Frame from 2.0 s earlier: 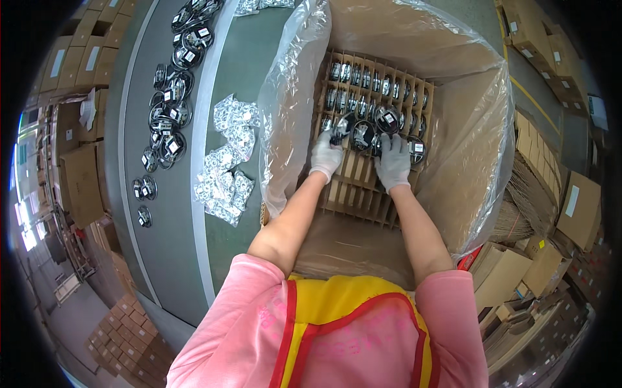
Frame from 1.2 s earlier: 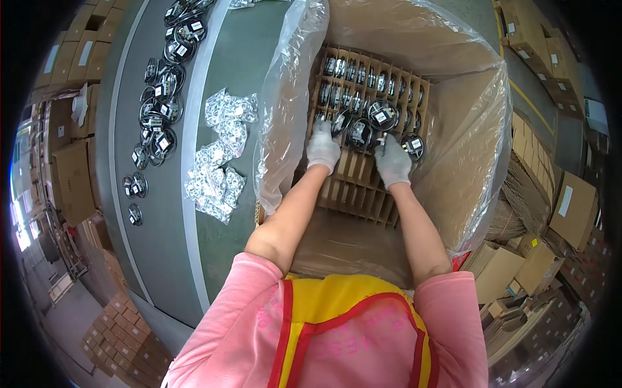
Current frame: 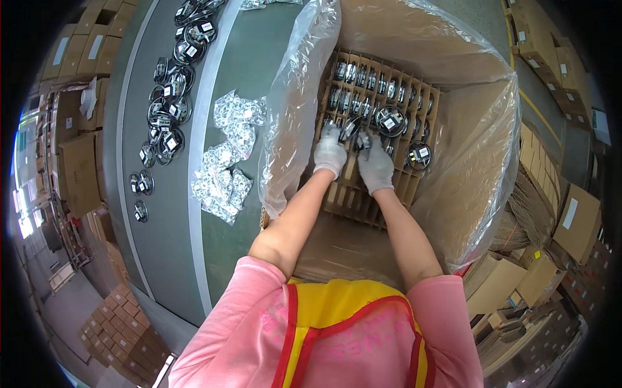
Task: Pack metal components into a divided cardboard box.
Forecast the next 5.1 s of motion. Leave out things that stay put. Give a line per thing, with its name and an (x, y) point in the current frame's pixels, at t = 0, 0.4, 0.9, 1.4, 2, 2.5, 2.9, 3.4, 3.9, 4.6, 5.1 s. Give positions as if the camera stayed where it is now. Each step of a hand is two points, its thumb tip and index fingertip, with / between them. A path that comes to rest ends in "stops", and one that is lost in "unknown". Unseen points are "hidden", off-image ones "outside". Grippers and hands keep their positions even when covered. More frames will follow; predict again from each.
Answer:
coiled metal component with label: (390, 121) (390, 121) (390, 121) (390, 121) (390, 121) (390, 130) (384, 144) (398, 151) (397, 152) (399, 153) hidden
coiled metal component with label: (350, 128) (350, 128) (349, 134) (359, 135) (353, 136) (356, 140) hidden hidden hidden hidden hidden
left hand: (338, 143)/(339, 131) (339, 145)/(341, 136) (339, 147)/(337, 131) (337, 145)/(337, 135) (352, 152)/(347, 133) (353, 148)/(354, 136) (378, 147)/(367, 130) (392, 151)/(383, 143) (389, 154)/(387, 149) (394, 163)/(395, 158) (411, 122)/(410, 113)
right hand: (364, 150)/(373, 136) (369, 150)/(380, 141) (356, 133)/(358, 137) (366, 141)/(366, 139) (364, 134)/(364, 130) (380, 144)/(387, 125) (409, 165)/(424, 146) (406, 169)/(421, 148) (405, 166)/(421, 154) (404, 154)/(407, 151) (400, 130)/(403, 125)

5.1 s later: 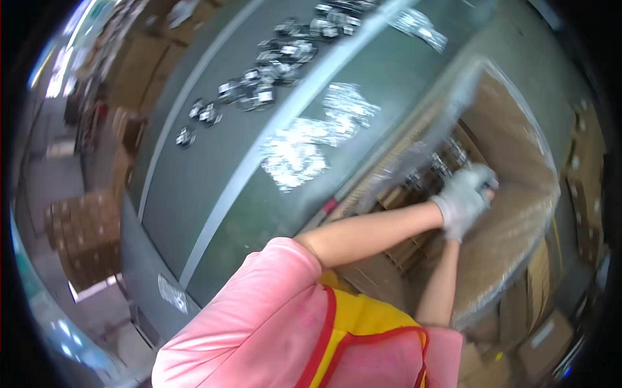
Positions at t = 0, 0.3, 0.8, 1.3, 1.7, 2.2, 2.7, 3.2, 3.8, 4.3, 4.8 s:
large plastic-lined cardboard box with dividers: (457, 199) (457, 199) (413, 189) (479, 127) (503, 96) outside stops
coiled metal component with label: hidden (224, 96) (224, 96) (224, 96) (224, 96) (224, 96) (200, 93) (204, 99) stops
coiled metal component with label: hidden hidden hidden hidden hidden hidden (231, 100) (241, 123) (229, 128) (218, 110) (218, 110)
bunch of coiled metal components: hidden hidden hidden hidden hidden hidden hidden (266, 59) (257, 48) (262, 61) (257, 55)
pile of coiled metal components: hidden hidden hidden hidden hidden (327, 10) outside (306, 7) stops
left hand: (477, 187)/(479, 180) (337, 151)/(334, 141) (302, 192)/(296, 173) (301, 193)/(295, 176) (288, 177)/(280, 170) (281, 118)/(249, 109) (243, 100)/(221, 91) (249, 125)/(233, 125) (231, 135)/(226, 139) (239, 84)/(228, 77) (245, 76)/(239, 79)
right hand: (453, 190)/(456, 187) (446, 172)/(453, 165) (359, 181)/(367, 159) (472, 117)/(476, 93) (516, 92)/(520, 67) (309, 76)/(287, 63) (299, 24)/(292, 15) (259, 53)/(256, 50) (269, 60)/(254, 57) (274, 72)/(267, 66) (263, 63)/(257, 57)

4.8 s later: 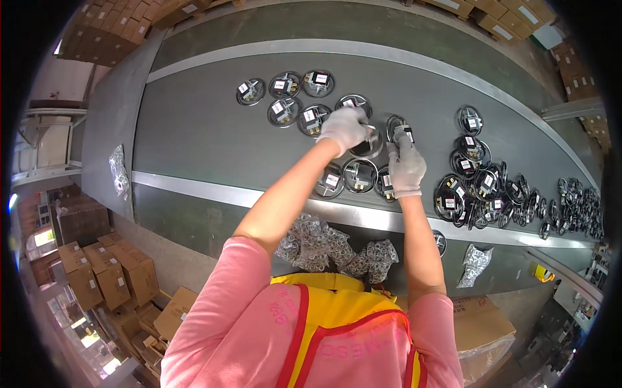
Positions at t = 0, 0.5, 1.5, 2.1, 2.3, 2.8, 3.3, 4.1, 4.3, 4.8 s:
coiled metal component with label: (285, 85) (285, 85) (285, 85) (285, 85) (285, 85) (285, 85) (285, 85) (285, 85) (285, 85) (241, 74)
coiled metal component with label: (354, 107) (354, 107) (354, 107) (354, 107) (354, 107) (354, 107) (380, 108) hidden hidden hidden
coiled metal component with label: (314, 119) (314, 119) (314, 119) (314, 119) (314, 119) (314, 119) (314, 119) (316, 78) hidden hidden
coiled metal component with label: (360, 175) (360, 175) (380, 125) (380, 122) hidden hidden hidden hidden hidden hidden
coiled metal component with label: (365, 141) (284, 157) (286, 156) (315, 182) hidden hidden hidden hidden hidden hidden
bunch of coiled metal components: hidden hidden hidden hidden hidden (272, 121) (260, 120) (225, 121) (245, 124) (241, 76)
bunch of coiled metal components: (399, 133) (371, 127) (401, 144) (373, 125) (410, 113) (396, 97) (386, 107) (338, 71) (320, 86) (323, 87)
left hand: (368, 134)/(362, 124) (267, 184)/(272, 172) (289, 179)/(288, 170) (318, 192)/(316, 183) (318, 199)/(320, 188) (283, 130)/(286, 130) (261, 139)/(259, 132) (246, 129)/(239, 127) (259, 139)/(250, 134) (250, 89)/(244, 87)
right hand: (392, 146)/(397, 135) (374, 148)/(374, 140) (404, 161)/(403, 145) (375, 150)/(377, 139) (397, 124)/(404, 118) (390, 111)/(391, 102) (374, 126)/(379, 118) (325, 91)/(333, 84) (318, 103)/(316, 94) (324, 106)/(316, 95)

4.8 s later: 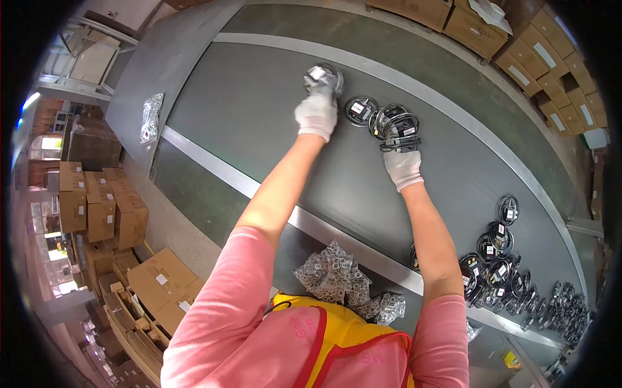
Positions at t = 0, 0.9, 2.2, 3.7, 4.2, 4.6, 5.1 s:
bunch of coiled metal components: (323, 81) (366, 76) (358, 165) (436, 272) (436, 333) outside (388, 386)
bunch of coiled metal components: (397, 127) (435, 270) (458, 254) (441, 384) outside outside outside
left hand: (327, 99)/(321, 93) (366, 98)/(366, 82) (362, 183)/(364, 173) (426, 265)/(427, 257) (426, 325)/(431, 318) outside (380, 387)/(387, 380)
right hand: (391, 146)/(388, 132) (419, 280)/(432, 265) (442, 264)/(442, 265) (431, 387)/(433, 386) outside outside outside

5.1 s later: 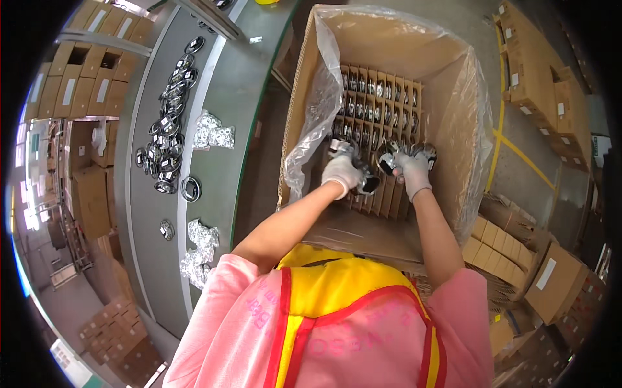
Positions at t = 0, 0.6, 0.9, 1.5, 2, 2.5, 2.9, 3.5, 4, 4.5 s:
bunch of coiled metal components: (352, 163) (355, 158) (351, 161) (355, 160) (350, 162) (352, 162) (350, 160) (342, 153) stops
bunch of coiled metal components: (404, 158) (393, 168) (380, 173) (397, 175) (387, 176) (386, 174) (383, 172) (378, 171) (372, 171) (369, 173)
left hand: (359, 173)/(352, 164) (356, 168)/(355, 163) (332, 168)/(330, 166) (353, 177)/(338, 160) (346, 174)/(336, 159) (352, 183)/(342, 156) (352, 182)/(339, 155) (327, 147)/(318, 146) (328, 161)/(321, 161) (327, 164)/(324, 160)
right hand: (397, 155)/(401, 156) (384, 174)/(390, 171) (387, 176)/(389, 174) (417, 177)/(419, 175) (411, 174)/(410, 168) (400, 176)/(409, 164) (392, 179)/(402, 162) (398, 178)/(404, 182) (375, 179)/(388, 162) (377, 175)/(381, 174)

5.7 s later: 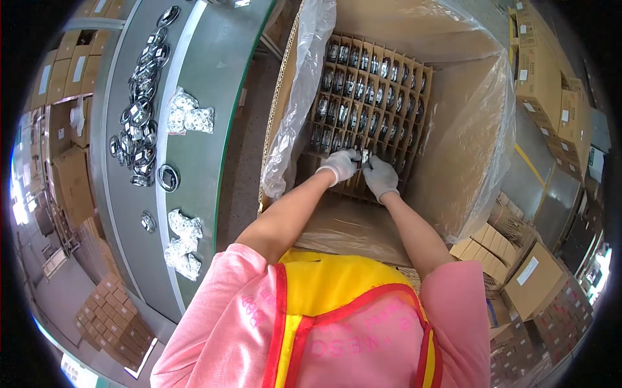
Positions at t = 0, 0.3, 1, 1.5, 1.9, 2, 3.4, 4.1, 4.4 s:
pile of coiled metal components: (136, 145) (136, 145) (136, 145) (136, 148) (119, 149) (120, 163) (107, 160) stops
coiled metal component with label: hidden hidden hidden hidden hidden (134, 151) (138, 163) (157, 155) (136, 141)
coiled metal component with label: (168, 178) (168, 178) (168, 178) (168, 178) (168, 178) (168, 178) (168, 178) (168, 179) (134, 164)
left hand: (355, 165)/(359, 159) (361, 145)/(364, 138) (160, 177)/(148, 179) (162, 162)/(134, 166) (137, 167)/(121, 161) (137, 184)/(124, 177) (157, 201)/(149, 197) (160, 194)/(153, 189) (169, 192)/(160, 190)
right hand: (369, 163)/(373, 164) (376, 156)/(378, 157) (306, 30)/(306, 29) (158, 140)/(161, 113) (134, 137)/(133, 124) (136, 152)/(131, 143) (149, 156)/(136, 162) (169, 165)/(164, 158) (144, 146)/(140, 143)

